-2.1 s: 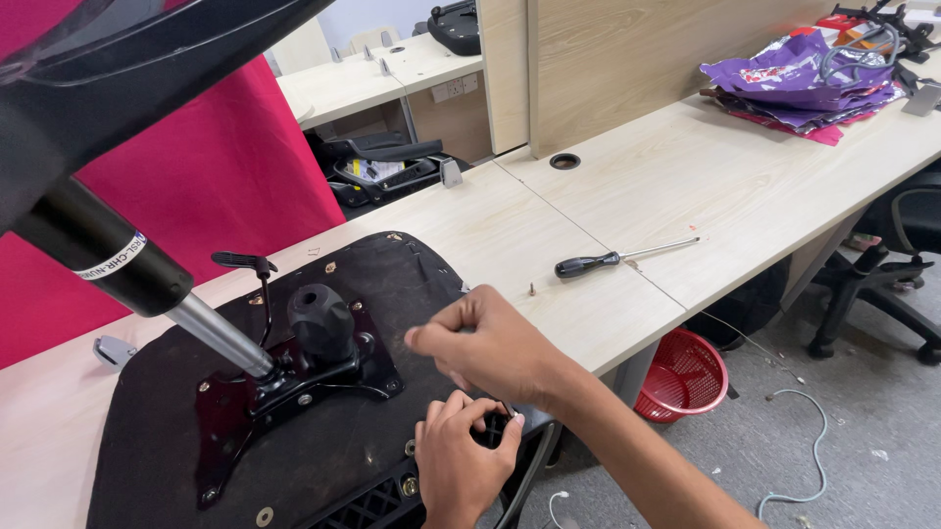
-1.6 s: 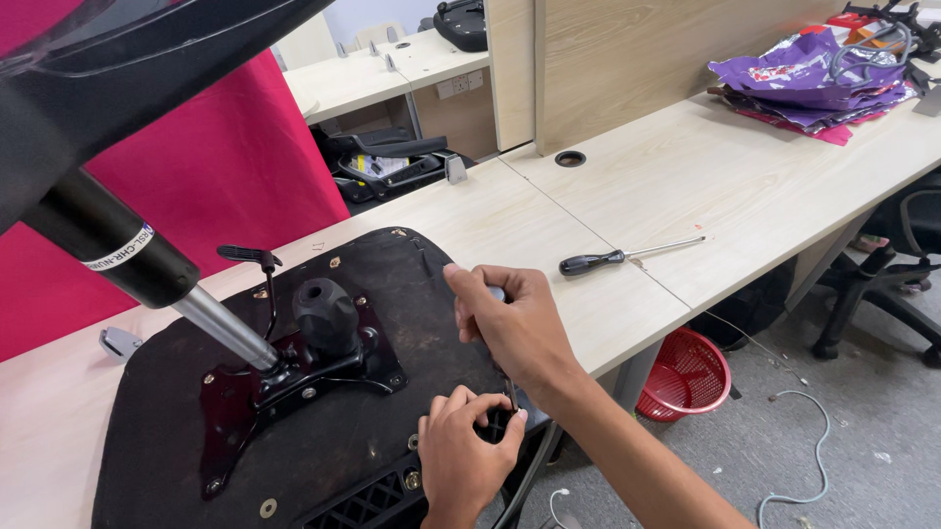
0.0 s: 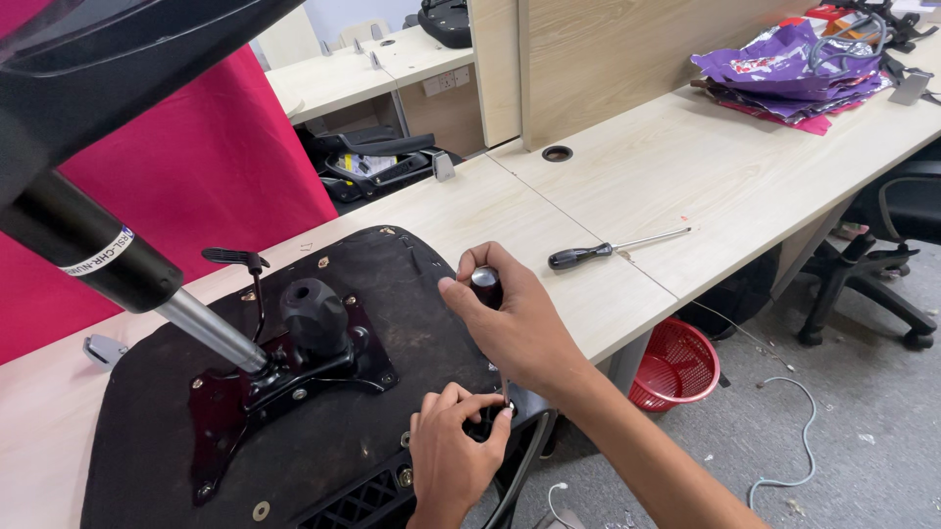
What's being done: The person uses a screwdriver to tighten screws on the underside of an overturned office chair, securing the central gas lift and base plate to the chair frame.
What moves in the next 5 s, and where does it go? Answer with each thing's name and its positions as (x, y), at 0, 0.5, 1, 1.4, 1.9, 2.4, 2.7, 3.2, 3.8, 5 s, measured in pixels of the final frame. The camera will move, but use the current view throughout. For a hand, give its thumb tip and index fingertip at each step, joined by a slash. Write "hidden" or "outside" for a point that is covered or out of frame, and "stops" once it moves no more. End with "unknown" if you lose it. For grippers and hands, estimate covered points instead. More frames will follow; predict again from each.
red and black screwdriver: (493, 320) (492, 323) (491, 320) (492, 320) (489, 331) (496, 334) (497, 319) (493, 317) (503, 319) (499, 342)
right hand: (445, 285)/(459, 291) (466, 302)/(468, 258) (455, 311)/(455, 282) (459, 308)/(453, 284) (470, 298)/(456, 266) (478, 296)/(462, 276) (459, 311)/(457, 281) (467, 307)/(468, 268) (471, 304)/(478, 271) (471, 315)/(468, 290)

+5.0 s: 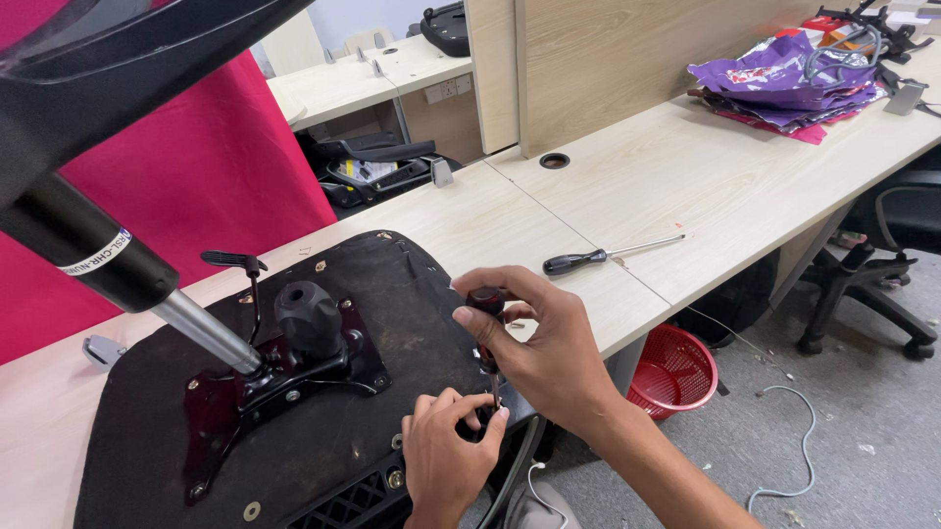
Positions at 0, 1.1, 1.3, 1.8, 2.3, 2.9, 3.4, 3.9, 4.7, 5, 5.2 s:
right hand: (459, 318)/(457, 294) (470, 309)/(455, 285) (482, 303)/(457, 277) (476, 309)/(460, 289) (466, 316)/(458, 287) (475, 300)/(460, 272) (474, 298)/(465, 272) (478, 296)/(459, 274) (447, 327)/(443, 295) (467, 308)/(446, 292) (457, 318)/(450, 284)

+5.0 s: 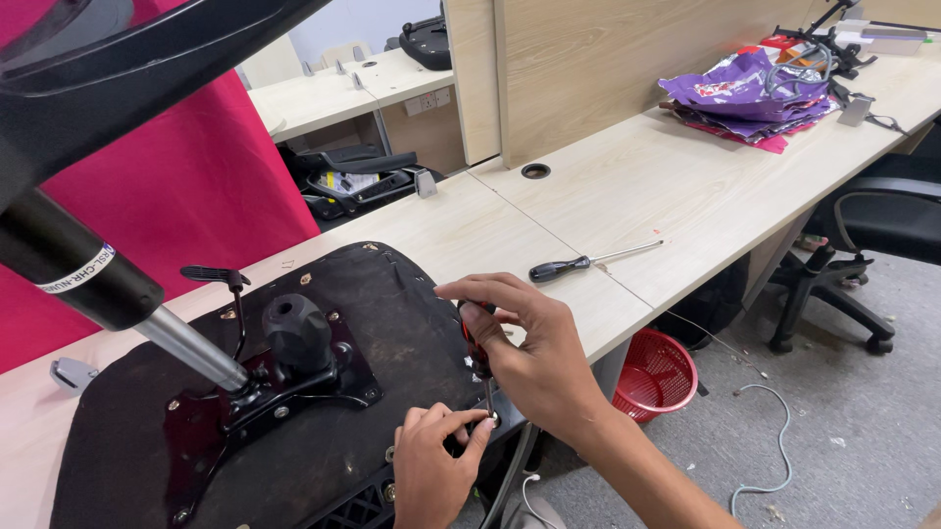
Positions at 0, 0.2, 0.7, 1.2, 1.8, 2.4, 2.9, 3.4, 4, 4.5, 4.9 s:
red and black screwdriver: (478, 353) (482, 333) (493, 348) (487, 353) (499, 339) (478, 328) (485, 330) (489, 331) (483, 336) (484, 328) (482, 326)
left hand: (492, 426)/(488, 412) (488, 427)/(486, 412) (477, 429)/(477, 413) (506, 414)/(494, 404) stops
right hand: (461, 314)/(439, 298) (451, 324)/(443, 290) (489, 310)/(464, 288) (473, 319)/(464, 296) (474, 319)/(469, 287) (450, 333)/(442, 296) (449, 326)/(446, 296) (452, 326)/(451, 293) (470, 307)/(453, 285) (463, 310)/(451, 280) (445, 317)/(440, 295)

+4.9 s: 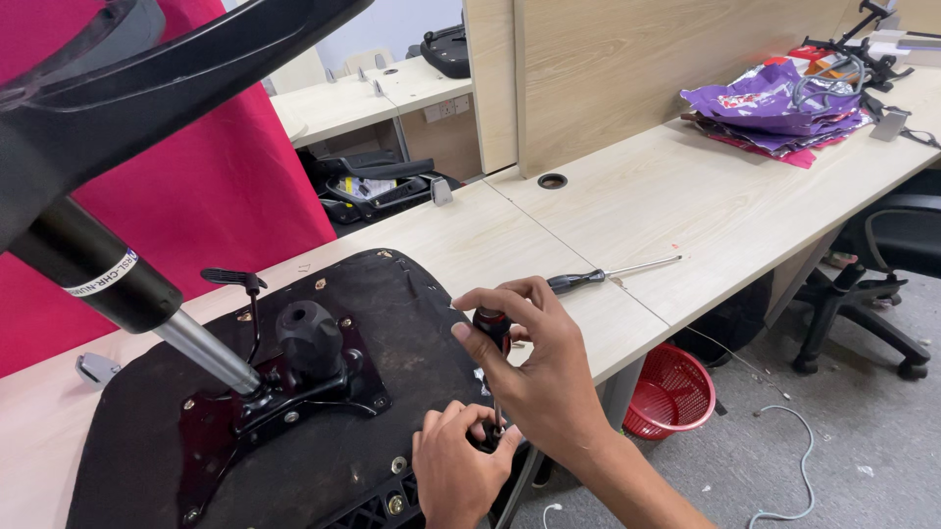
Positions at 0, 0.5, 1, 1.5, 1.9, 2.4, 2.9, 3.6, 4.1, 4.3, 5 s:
red and black screwdriver: (496, 342) (504, 349) (500, 346) (495, 345) (489, 353) (496, 351) (494, 348) (486, 363) (487, 346) (491, 342) (497, 358)
right hand: (459, 332)/(455, 310) (475, 319)/(468, 301) (468, 327)/(464, 306) (458, 338)/(460, 304) (453, 339)/(455, 311) (454, 340)/(459, 310) (452, 338)/(455, 309) (462, 336)/(452, 301) (460, 338)/(448, 302) (453, 341)/(455, 302) (479, 331)/(462, 302)

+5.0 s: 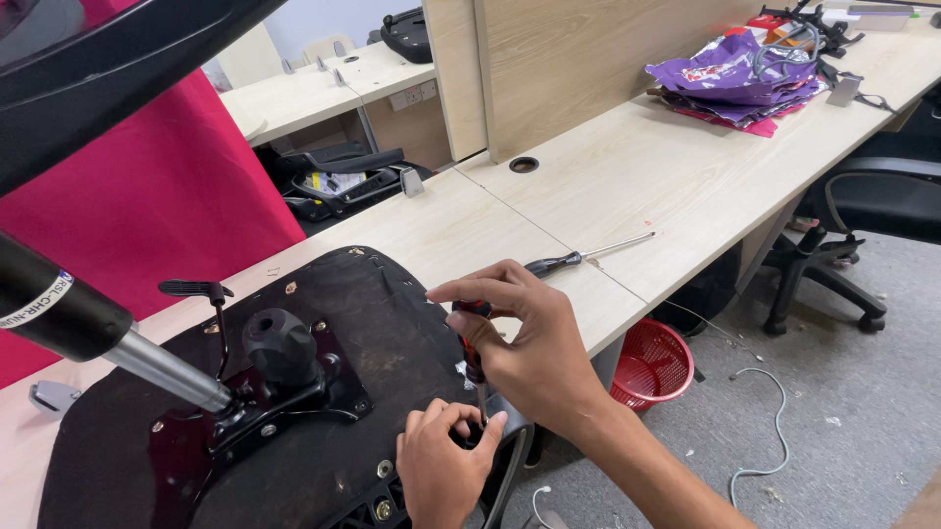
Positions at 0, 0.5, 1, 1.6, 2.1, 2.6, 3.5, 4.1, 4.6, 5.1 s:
red and black screwdriver: (472, 353) (465, 356) (467, 360) (456, 337) (455, 338) (457, 339) (467, 336) (466, 342) (467, 335) (458, 354)
right hand: (451, 326)/(432, 297) (433, 350)/(417, 328) (436, 349)/(424, 335) (426, 343)/(422, 305) (419, 347)/(413, 312) (421, 349)/(412, 314) (436, 332)/(420, 311) (433, 337)/(420, 320) (436, 332)/(432, 310) (442, 330)/(420, 315)

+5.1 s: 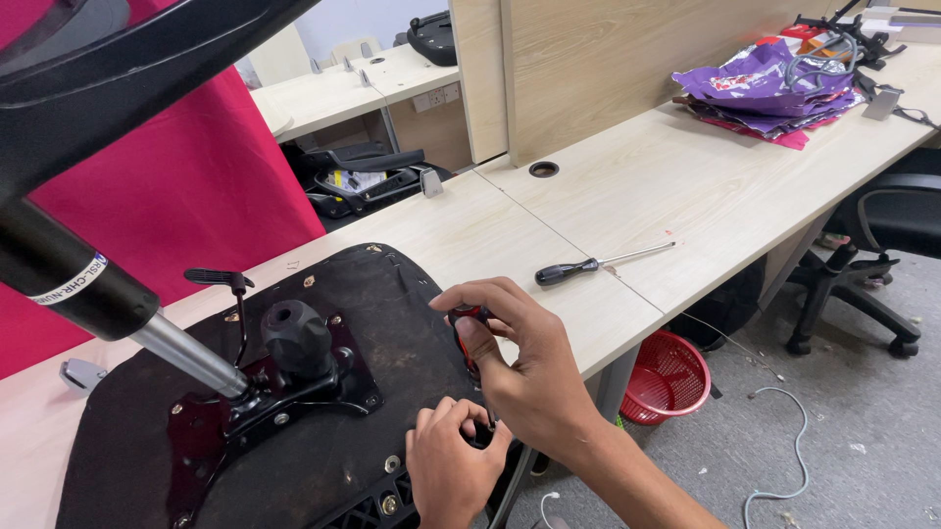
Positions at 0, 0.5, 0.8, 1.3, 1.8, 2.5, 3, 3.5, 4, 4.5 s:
red and black screwdriver: (472, 350) (473, 349) (478, 338) (478, 340) (482, 338) (484, 333) (462, 342) (472, 339) (474, 340) (465, 344)
right hand: (458, 325)/(437, 310) (451, 328)/(437, 313) (444, 330)/(439, 316) (437, 326)/(430, 316) (443, 322)/(437, 313) (448, 320)/(455, 286) (449, 322)/(438, 295) (454, 317)/(450, 295) (457, 322)/(444, 293) (446, 323)/(429, 307)

